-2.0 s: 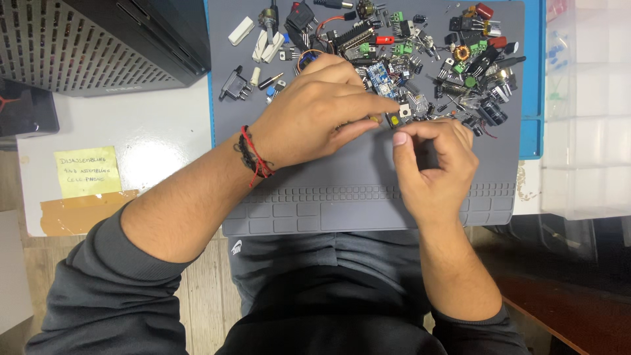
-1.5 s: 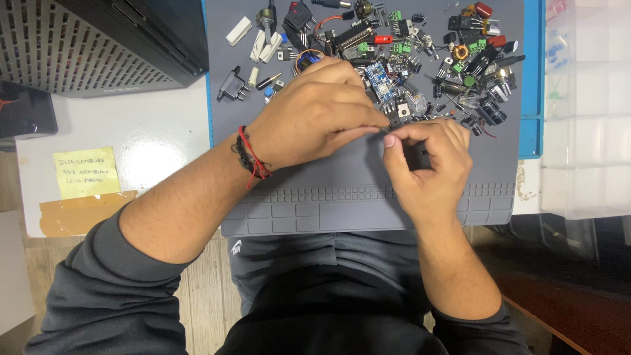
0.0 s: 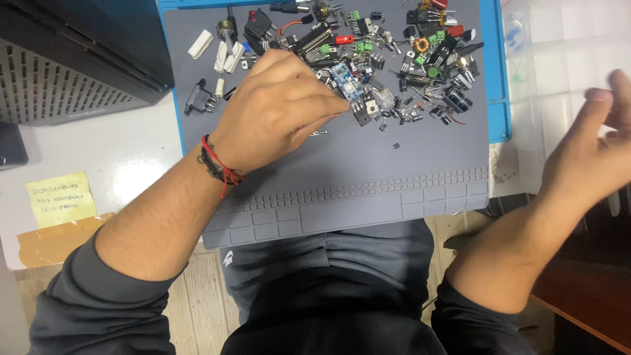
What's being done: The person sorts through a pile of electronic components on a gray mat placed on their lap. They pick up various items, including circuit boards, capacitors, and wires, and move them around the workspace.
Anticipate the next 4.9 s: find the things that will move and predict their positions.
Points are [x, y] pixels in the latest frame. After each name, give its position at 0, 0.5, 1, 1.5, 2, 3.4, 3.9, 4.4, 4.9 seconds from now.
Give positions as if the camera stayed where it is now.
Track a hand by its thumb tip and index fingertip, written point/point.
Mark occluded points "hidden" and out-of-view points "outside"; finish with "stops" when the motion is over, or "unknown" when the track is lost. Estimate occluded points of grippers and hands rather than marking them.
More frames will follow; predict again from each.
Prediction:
left hand: [340, 105]/[346, 106] [349, 129]/[347, 127] [351, 138]/[348, 131] [345, 134]/[351, 136] [346, 121]/[344, 100] [303, 123]/[283, 130] [310, 119]/[301, 116] [313, 113]/[310, 115] [332, 133]/[321, 134]
right hand: [604, 96]/[611, 80] [359, 133]/[370, 121] [362, 140]/[370, 140] [368, 135]/[376, 139] [508, 109]/[505, 122] [329, 130]/[335, 128] [349, 129]/[354, 134] [354, 135]/[354, 128] [346, 132]/[353, 137]

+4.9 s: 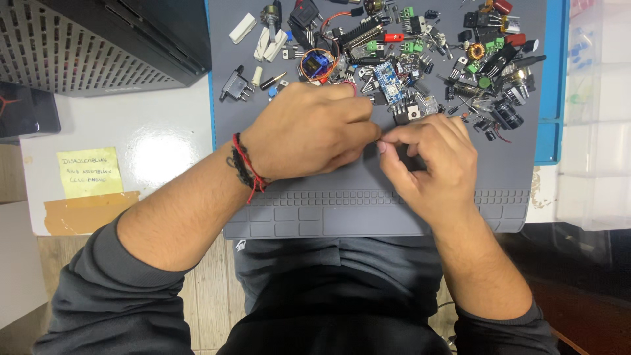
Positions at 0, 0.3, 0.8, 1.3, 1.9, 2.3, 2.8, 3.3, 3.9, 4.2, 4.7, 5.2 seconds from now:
small yellow LED: hidden [380, 139] outside hidden hidden hidden hidden hidden hidden hidden hidden hidden
LED with long silver legs: [354, 133] [354, 133] [354, 133] [354, 133] [373, 133] [387, 139] [389, 143] [386, 152] [388, 144] [391, 143] [391, 149] hidden
left hand: [369, 137]/[357, 136] [372, 127]/[373, 128] [372, 133]/[378, 120] [358, 117]/[359, 112] [365, 143]/[355, 127] [382, 115]/[379, 127] [387, 137]/[372, 133] [385, 148]/[372, 140] [389, 155]/[395, 135] [387, 144]/[377, 139] [380, 139]/[368, 143] [384, 141]/[369, 122]
right hand: [383, 137]/[390, 144] [388, 136]/[395, 143] outside [540, 119]/[553, 112] [383, 139]/[391, 139] [394, 140]/[399, 141] [391, 144]/[401, 142] [388, 154]/[401, 154] [393, 142]/[412, 140] [398, 140]/[422, 147] [397, 151]/[422, 150] [550, 145]/[570, 132]

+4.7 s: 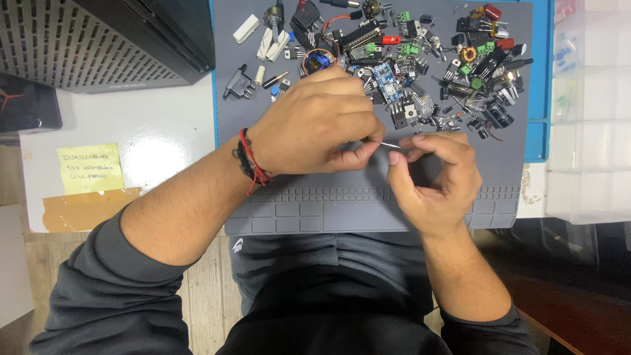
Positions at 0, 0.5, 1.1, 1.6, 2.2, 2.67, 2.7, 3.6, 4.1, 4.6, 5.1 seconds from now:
green LED with long legs: hidden hidden [346, 129] [346, 129] [360, 135] [364, 142] [363, 141] [360, 142] [360, 142] [371, 138] [379, 136]
left hand: [381, 135]/[369, 139] [384, 137]/[370, 120] [330, 109]/[308, 104] [334, 126]/[312, 125] [342, 130]/[329, 126] [340, 123]/[324, 125] [334, 117]/[320, 119] [328, 109]/[327, 111] [333, 114]/[329, 106] [358, 138]/[350, 135] [373, 136]/[366, 127]
right hand: [395, 148]/[420, 146] [539, 143]/[557, 129] outside/[626, 102] [360, 140]/[359, 120] [367, 139]/[375, 134] [379, 149]/[383, 145] [379, 149]/[383, 145] [382, 145]/[383, 135] [375, 144]/[375, 140] [381, 135]/[383, 133] [386, 134]/[388, 124]

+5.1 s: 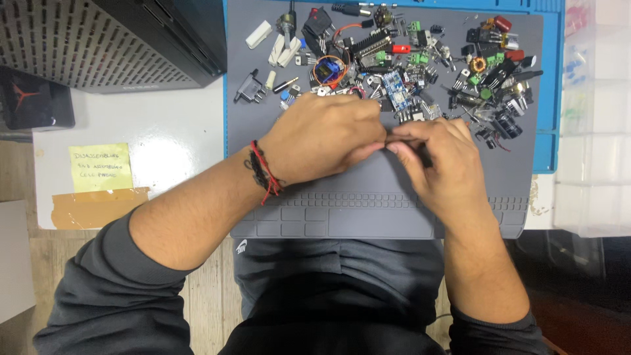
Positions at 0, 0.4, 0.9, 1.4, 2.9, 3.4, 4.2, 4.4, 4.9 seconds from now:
green LED with long legs: [386, 143] [391, 127] [392, 130] [404, 142] hidden hidden hidden hidden hidden
small green LED: [366, 151] [366, 151] [366, 151] [366, 151] [366, 151] [392, 145] [403, 145] [426, 141] outside
left hand: [381, 143]/[374, 134] [377, 137]/[367, 135] [367, 120]/[373, 136] [400, 149]/[405, 146] [382, 123]/[398, 111] [396, 148]/[402, 139] [374, 159]/[374, 130] [371, 160]/[350, 140] [368, 140]/[355, 139]
right hand: [393, 141]/[396, 132] [403, 133]/[399, 124] [411, 134]/[401, 127] [411, 142]/[424, 135] outside [401, 153]/[406, 150] [415, 148]/[416, 153] [431, 147]/[436, 151] outside

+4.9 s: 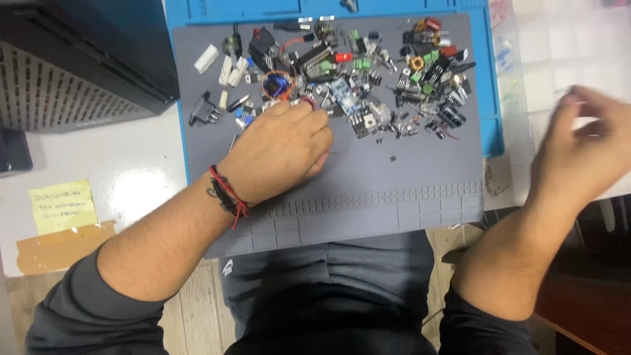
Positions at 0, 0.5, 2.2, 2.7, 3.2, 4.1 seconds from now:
left hand: [325, 147]/[313, 148] [334, 137]/[322, 137] [330, 135]/[327, 128] [332, 138]/[328, 134] [332, 140]/[333, 138] [332, 141]/[334, 130]
right hand: [571, 101]/[570, 89] [458, 128]/[452, 115] [567, 104]/[573, 107] [488, 104]/[497, 96] [493, 99]/[497, 99] unknown

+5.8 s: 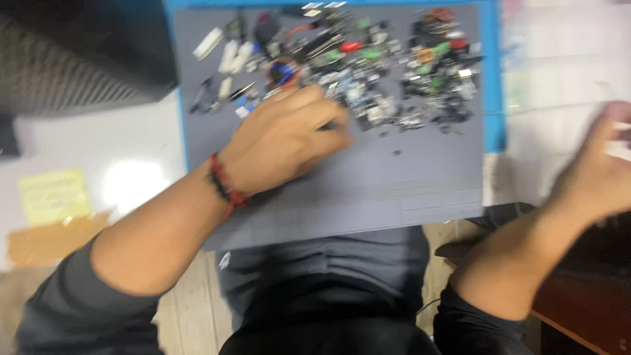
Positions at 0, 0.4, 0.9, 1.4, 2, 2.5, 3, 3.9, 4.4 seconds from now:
small green LED: [602, 88] [565, 77] [555, 119] [356, 158] [357, 166] [357, 168] hidden hidden hidden
left hand: [335, 133]/[345, 141] [338, 143]/[342, 150] [333, 144]/[343, 153] [355, 161]/[332, 157] [349, 168]/[353, 162] [350, 166]/[351, 166] [354, 164]/[344, 141] [312, 108]/[325, 79] [321, 123]/[319, 74]
right hand: [613, 106]/[610, 110] [572, 93]/[577, 108] [548, 113]/[544, 107] [364, 156]/[364, 154] [362, 162]/[365, 161] [364, 164]/[364, 161] [527, 128]/[514, 136] [385, 78]/[382, 67] [339, 84]/[336, 77]

